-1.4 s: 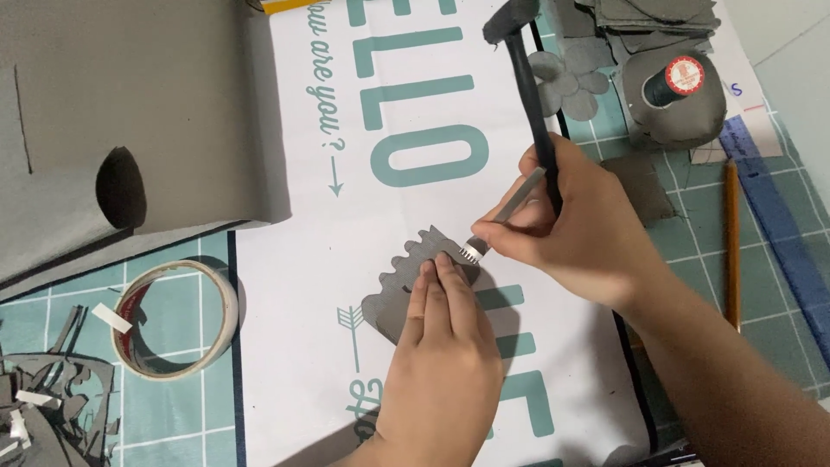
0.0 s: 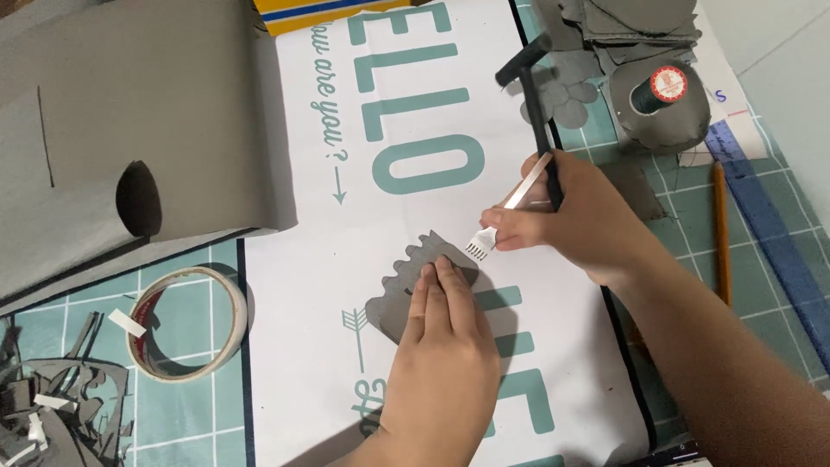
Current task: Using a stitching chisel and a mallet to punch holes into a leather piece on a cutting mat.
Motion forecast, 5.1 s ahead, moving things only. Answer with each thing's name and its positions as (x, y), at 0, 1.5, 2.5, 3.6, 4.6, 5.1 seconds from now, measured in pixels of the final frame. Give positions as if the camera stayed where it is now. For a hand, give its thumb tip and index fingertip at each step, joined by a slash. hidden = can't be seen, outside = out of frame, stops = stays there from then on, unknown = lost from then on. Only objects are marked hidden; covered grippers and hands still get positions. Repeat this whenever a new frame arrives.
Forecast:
black mallet: (534, 110) (511, 111) (467, 151) (614, 244) (655, 246) (635, 246)
metal stitching chisel: (510, 205) (500, 207) (490, 229) (483, 241) stops
gray scalloped leather piece: (418, 285) (418, 284) (417, 287) (445, 274) stops
left hand: (460, 329)/(456, 280) (467, 329)/(459, 274) (461, 331)/(458, 277) (486, 257)/(480, 254) (485, 259)/(479, 254) (483, 260)/(474, 266)
right hand: (486, 222)/(527, 199) (476, 228)/(530, 207) (460, 250)/(495, 225) (650, 315)/(631, 247) (703, 323)/(691, 254) (704, 328)/(696, 253)

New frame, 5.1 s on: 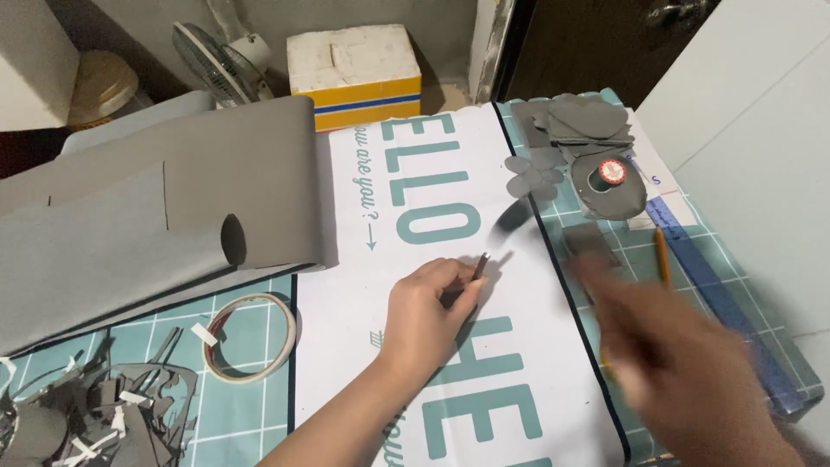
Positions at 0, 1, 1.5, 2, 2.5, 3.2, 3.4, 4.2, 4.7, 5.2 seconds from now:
black mallet: (571, 266) (584, 258) (554, 271) (595, 261) (641, 260) (549, 281) (624, 269) (584, 255) (553, 279) (550, 286)
right hand: (617, 317)/(604, 268) (608, 314)/(591, 260) (589, 318)/(567, 276) (628, 315)/(616, 269) (646, 321)/(643, 276) (596, 324)/(572, 289) (650, 318)/(642, 283) (626, 302)/(597, 260) (587, 330)/(571, 285) (611, 333)/(596, 296)

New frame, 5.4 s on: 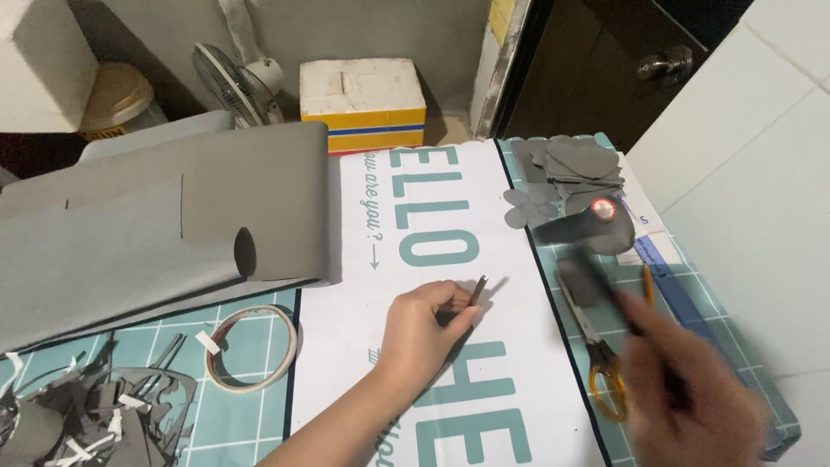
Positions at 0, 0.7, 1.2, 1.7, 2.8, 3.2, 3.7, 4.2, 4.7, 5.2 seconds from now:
black mallet: (606, 292) (572, 307) (659, 287) (630, 294) (540, 245) (529, 220) (593, 229) (572, 224) (570, 223) (587, 216)
metal stitching chisel: (475, 294) (476, 296) (474, 292) (477, 300) (476, 293) (482, 291) (501, 273) (503, 278) (506, 273) (518, 261)
left hand: (479, 313)/(473, 316) (478, 312)/(471, 319) (479, 312)/(473, 315) (480, 314)/(473, 316) (480, 312)/(467, 315) (440, 284)/(441, 270) (467, 287)/(468, 301) (476, 280)/(477, 297) (464, 291)/(460, 292) (454, 309)/(446, 285)
right hand: (627, 346)/(626, 308) (623, 343)/(617, 317) (631, 336)/(628, 309) (649, 343)/(634, 333) (544, 292)/(560, 299) (485, 302)/(516, 276) (488, 292)/(535, 283) (485, 293)/(526, 283) (489, 288)/(526, 277) (511, 269)/(543, 259)

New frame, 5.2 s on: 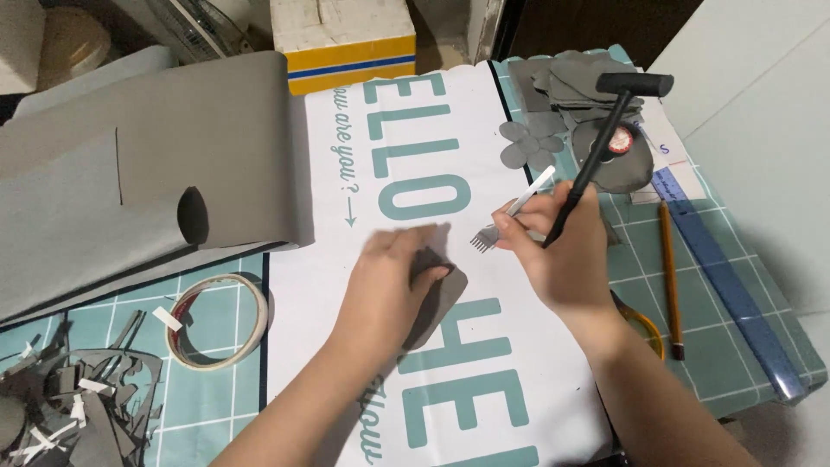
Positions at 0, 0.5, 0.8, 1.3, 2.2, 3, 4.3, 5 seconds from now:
black mallet: (599, 148) (579, 150) (573, 151) (572, 156) (555, 158) (554, 145) (545, 150) (522, 143)
metal stitching chisel: (514, 209) (505, 217) (501, 226) (512, 234) (510, 240) (512, 234) (508, 238) (500, 238)
gray scalloped leather piece: (432, 288) (419, 292) (417, 290) (423, 279) stops
left hand: (439, 269)/(430, 241) (456, 350)/(462, 309) (462, 350)/(463, 314) (453, 337)/(461, 282) stops
right hand: (505, 219)/(544, 205) (493, 224)/(534, 205) (482, 235)/(532, 209) (488, 237)/(537, 211) (486, 243)/(530, 219) (489, 238)/(529, 211) (485, 244)/(524, 213) (480, 247)/(516, 220)

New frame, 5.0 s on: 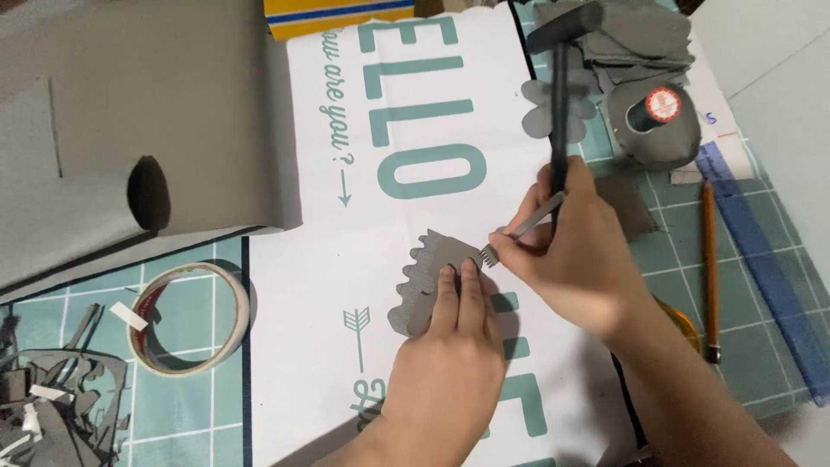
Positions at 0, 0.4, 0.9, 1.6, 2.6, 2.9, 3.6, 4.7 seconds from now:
black mallet: (559, 110) (525, 105) (522, 108) (622, 234) (611, 228) (673, 210) (626, 225) (649, 219)
metal stitching chisel: (524, 227) (518, 215) (519, 216) (508, 220) (509, 219) (508, 221) (505, 220) (502, 220)
gray scalloped leather piece: (433, 283) (470, 271) (467, 313) stops
left hand: (461, 340)/(477, 281) (499, 259)/(487, 222) (521, 242)/(516, 220) (514, 242)/(515, 220) (512, 240)/(509, 220) (511, 238)/(511, 220) (511, 239)/(508, 219) (504, 237)/(504, 222)
right hand: (499, 237)/(544, 206) (506, 246)/(523, 204) (505, 251)/(528, 208) (676, 290)/(645, 245) (660, 282)/(634, 218) (740, 262)/(719, 215) (698, 281)/(671, 229) (700, 279)/(675, 226)

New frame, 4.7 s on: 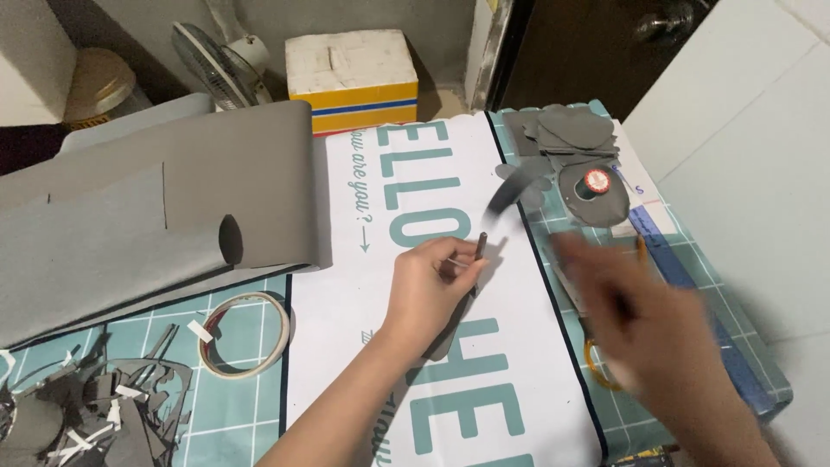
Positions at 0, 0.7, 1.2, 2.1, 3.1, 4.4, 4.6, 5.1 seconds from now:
black mallet: (560, 240) (542, 250) (542, 250) (563, 226) (534, 247) (552, 240) (534, 253) (522, 259)
left hand: (480, 263)/(480, 253) (481, 264)/(482, 255) (481, 264)/(480, 255) (480, 264)/(480, 253) (481, 264)/(480, 255) (480, 265)/(478, 262) (481, 264)/(479, 261) (479, 263)/(470, 270)
right hand: (592, 275)/(575, 243) (600, 277)/(582, 242) (584, 283)/(562, 254) (605, 258)/(589, 227) (580, 276)/(563, 243) (586, 274)/(570, 247) (573, 285)/(554, 259) (562, 284)/(543, 257)

